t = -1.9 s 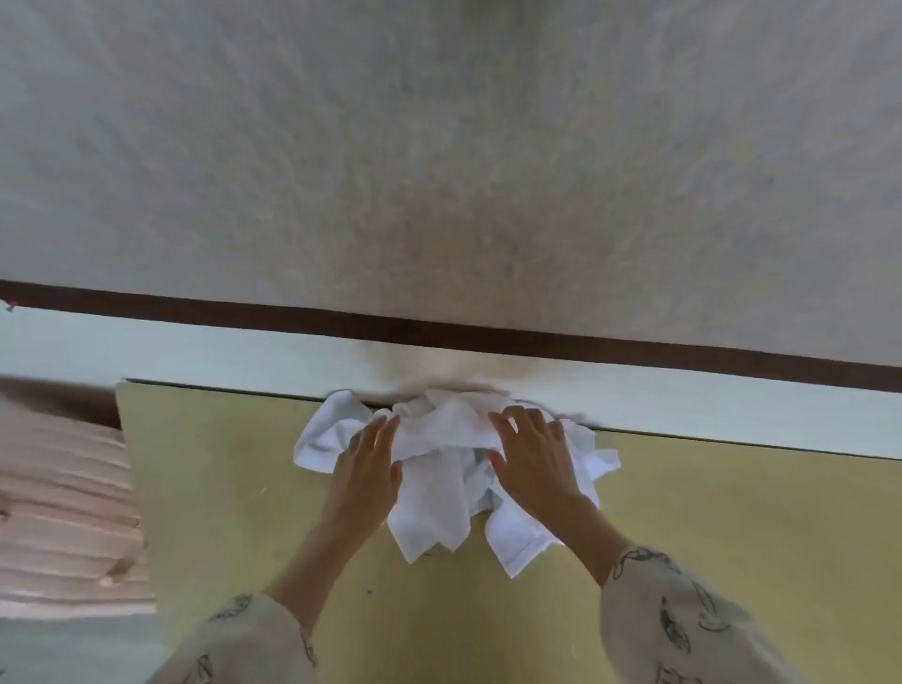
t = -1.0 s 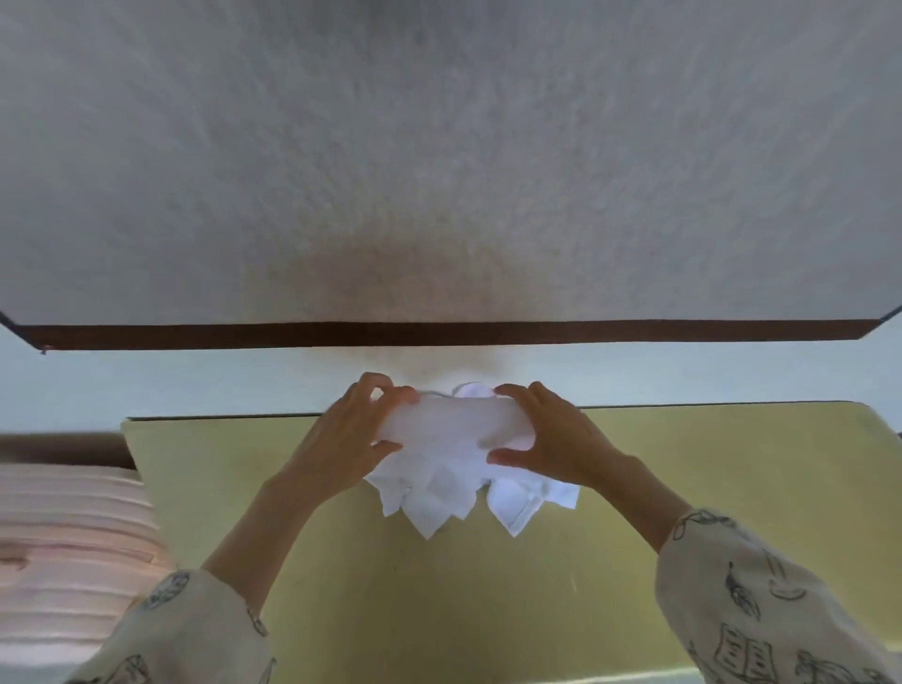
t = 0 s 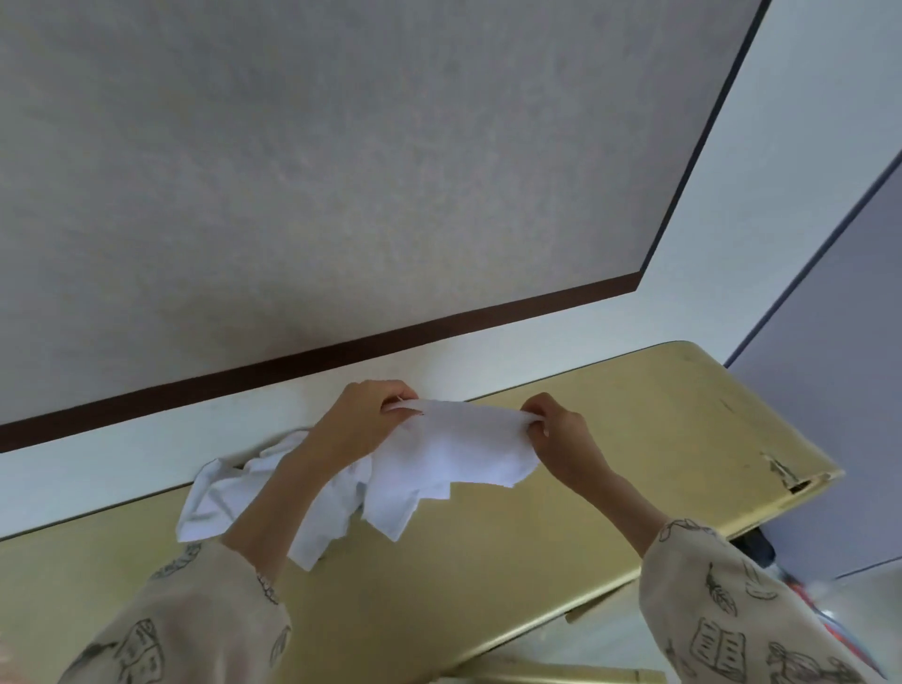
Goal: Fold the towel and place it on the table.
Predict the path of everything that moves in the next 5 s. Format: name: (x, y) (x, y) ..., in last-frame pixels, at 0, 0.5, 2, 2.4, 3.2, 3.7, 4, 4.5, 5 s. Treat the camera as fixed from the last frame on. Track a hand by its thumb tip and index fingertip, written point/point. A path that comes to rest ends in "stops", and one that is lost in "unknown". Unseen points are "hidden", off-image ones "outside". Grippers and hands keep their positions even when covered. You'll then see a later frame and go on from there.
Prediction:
small white towel: (458, 444) (565, 422) (547, 506) (544, 503) (545, 502) (545, 497) (541, 503) (542, 501) (546, 510)
left hand: (414, 402)/(421, 407) (518, 380)/(509, 381) (488, 473)/(480, 478) (482, 467)/(474, 477) (479, 472)/(466, 467) (518, 491)/(510, 479) (522, 503)/(511, 477) (466, 493)/(452, 487) (478, 494)/(469, 508)
right hand: (542, 421)/(524, 417) (609, 382)/(612, 372) (591, 471)/(592, 474) (588, 465)/(593, 474) (600, 463)/(599, 459) (575, 472)/(576, 457) (558, 495)/(560, 471) (551, 495)/(549, 471) (536, 510)/(535, 484)

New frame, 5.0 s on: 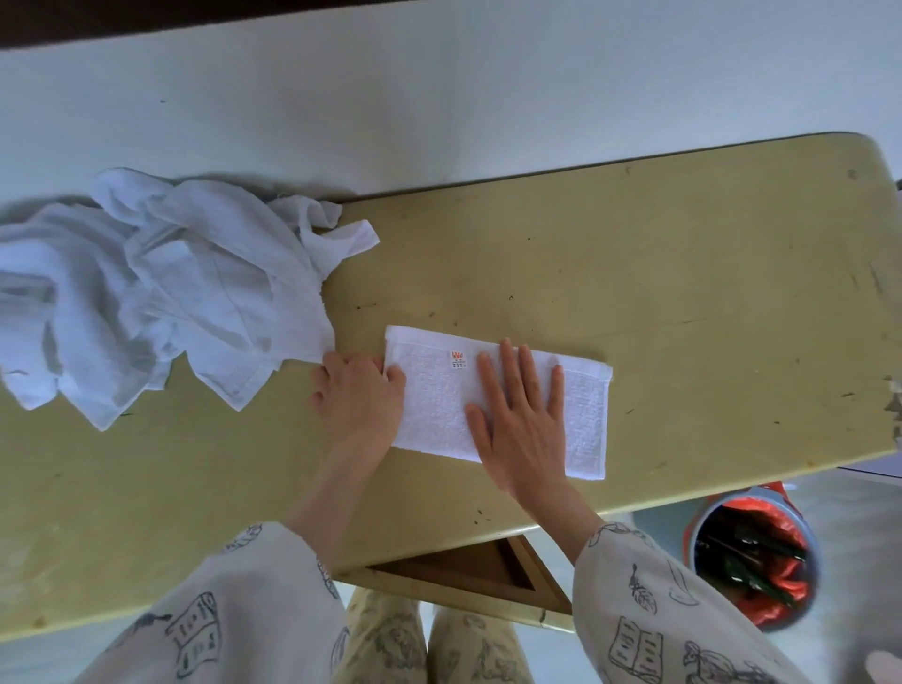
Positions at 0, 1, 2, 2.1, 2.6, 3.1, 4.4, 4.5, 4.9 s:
small white towel: (490, 403) (548, 413) (560, 414) (561, 414) (557, 411) (544, 408) (493, 461) (474, 465) outside
left hand: (388, 361)/(374, 373) (549, 383)/(545, 363) (540, 396)/(565, 385) (518, 405)/(553, 393) (499, 432)/(540, 409) (529, 443)/(520, 362) (475, 461)/(478, 439) (440, 473)/(456, 417) outside
right hand: (474, 400)/(488, 357) (612, 441)/(592, 431) (592, 431)/(586, 429) (597, 431)/(590, 432) (600, 427)/(604, 401) (556, 417)/(573, 373) (518, 445)/(502, 398) (499, 427)/(527, 438) outside

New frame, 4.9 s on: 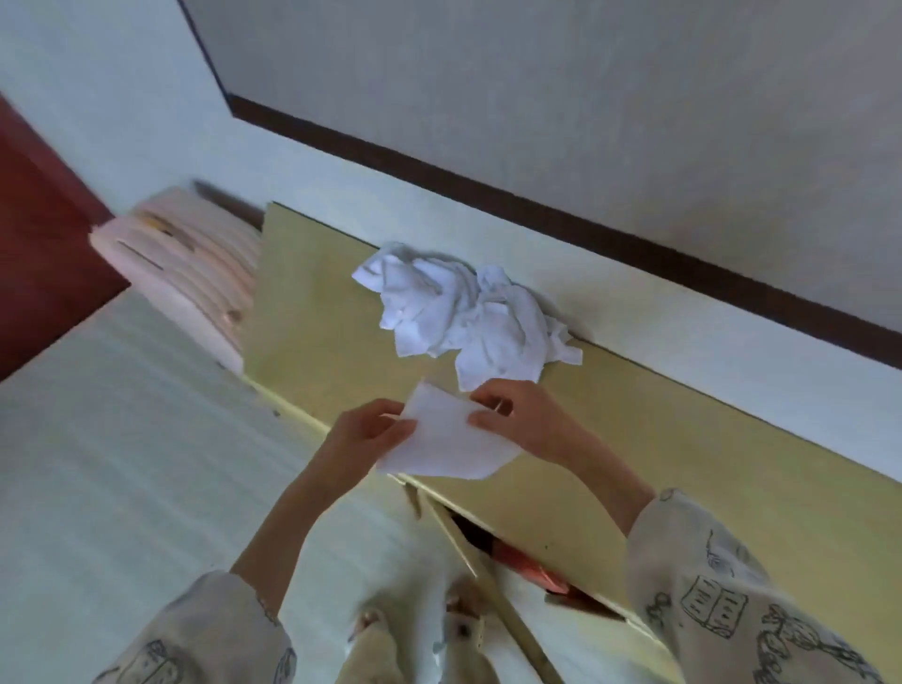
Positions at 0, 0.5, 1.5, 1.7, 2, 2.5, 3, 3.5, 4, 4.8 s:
small white towel: (445, 436) outside hidden hidden hidden outside outside outside outside hidden
left hand: (412, 430)/(415, 425) outside unknown
right hand: (466, 416)/(467, 414) outside unknown

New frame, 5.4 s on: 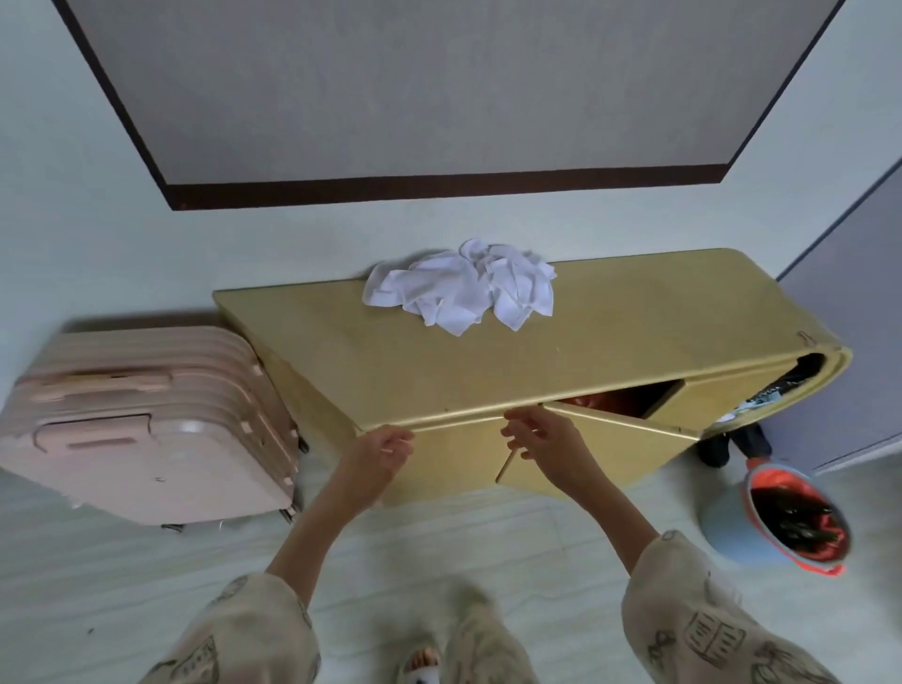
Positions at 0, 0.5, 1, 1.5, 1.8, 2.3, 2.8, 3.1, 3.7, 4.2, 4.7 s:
small white towel: (423, 282) (423, 282) (419, 283) (429, 267) (439, 263) (421, 242) (421, 290) (413, 310) (418, 344) (419, 364) (417, 336)
left hand: (407, 444)/(416, 437) (395, 329)/(398, 327) (391, 300)/(396, 297) (404, 267)/(403, 267) (373, 258)/(378, 256) (366, 211)/(361, 219) (346, 250)/(341, 255) (356, 267)/(354, 275) (366, 355)/(364, 355) (368, 379)/(356, 377) (357, 317)/(351, 309)
right hand: (512, 425)/(500, 419) (459, 297)/(458, 300) (444, 272)/(446, 279) (433, 220)/(440, 218) (465, 211)/(470, 209) (487, 182)/(488, 192) (479, 233)/(494, 251) (469, 262)/(467, 265) (474, 343)/(476, 334) (477, 358)/(481, 357) (469, 298)/(469, 291)

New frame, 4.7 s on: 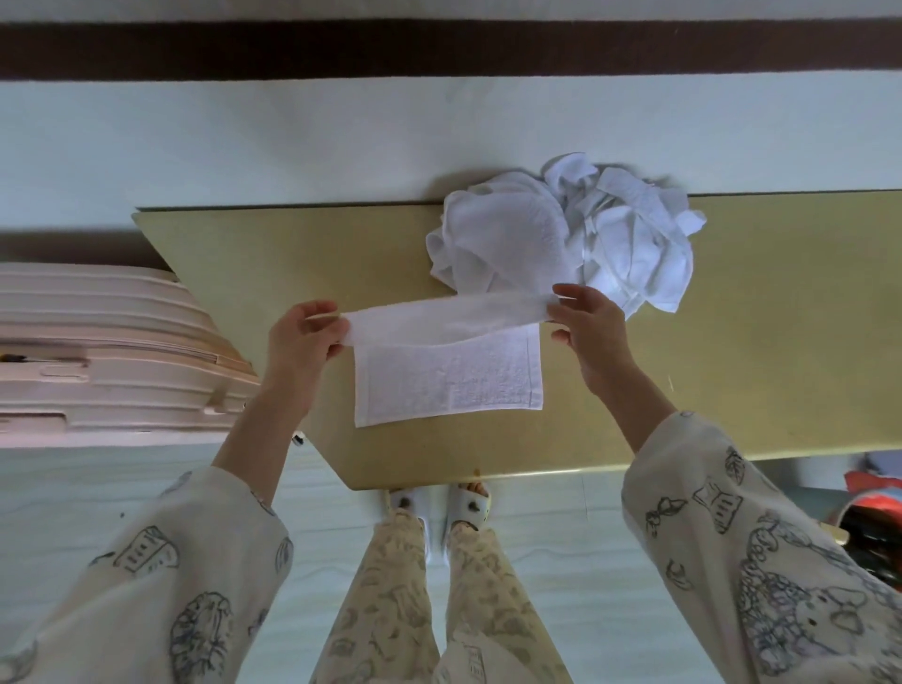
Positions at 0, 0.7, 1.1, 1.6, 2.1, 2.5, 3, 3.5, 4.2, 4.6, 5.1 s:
small white towel: (447, 353) (447, 371) (447, 372) (447, 370) (443, 388) (441, 389) (448, 402) (425, 400) (463, 386) (472, 384) (485, 385)
left hand: (346, 323)/(337, 306) (357, 407)/(346, 393) (361, 412)/(346, 396) (423, 372)/(427, 345) (424, 379)/(426, 347) (396, 394)/(377, 355) (381, 395)/(369, 370) (375, 429)/(361, 428) (423, 386)/(433, 383) (420, 403)/(429, 355) (438, 409)/(454, 379)
right hand: (547, 307)/(549, 289) (537, 389)/(538, 379) (545, 388)/(543, 384) (474, 361)/(477, 343) (454, 377)/(464, 349) (486, 381)/(506, 346) (470, 402)/(474, 362) (441, 417)/(420, 376) (434, 438)/(455, 404) (476, 418)/(480, 437) (495, 405)/(489, 408)

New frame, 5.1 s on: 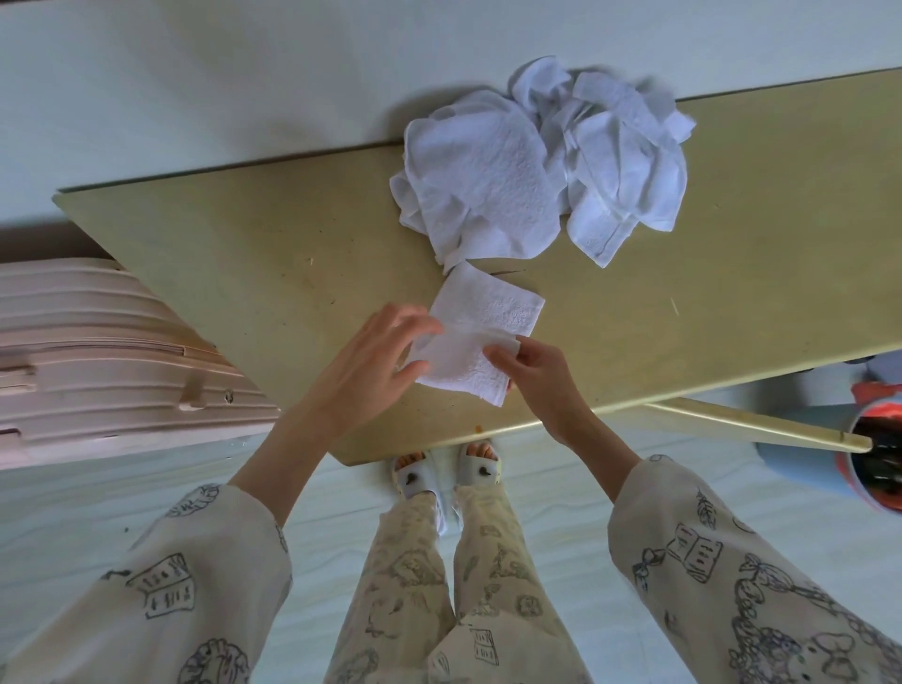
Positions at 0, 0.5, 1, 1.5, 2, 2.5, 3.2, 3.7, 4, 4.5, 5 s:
small white towel: (475, 331) (484, 338) (483, 338) (478, 337) (477, 335) (482, 337) (400, 229) (365, 310) (398, 366) (398, 346) (399, 343)
left hand: (427, 364)/(439, 328) (455, 365)/(464, 343) (447, 387)/(437, 377) (441, 360)/(435, 360) (440, 363)/(431, 364) (435, 358)/(429, 360) (321, 100)/(331, 115) (345, 349)/(342, 356) (380, 407)/(378, 402) (352, 309)/(353, 309) (350, 296)/(346, 304)
right hand: (488, 351)/(483, 357) (491, 376)/(482, 367) (509, 366)/(496, 376) (488, 381)/(488, 345) (500, 366)/(498, 366) (508, 354)/(507, 356) (505, 104)/(475, 103) (453, 322)/(438, 325) (463, 381)/(451, 384) (422, 292)/(422, 294) (420, 280)/(428, 284)

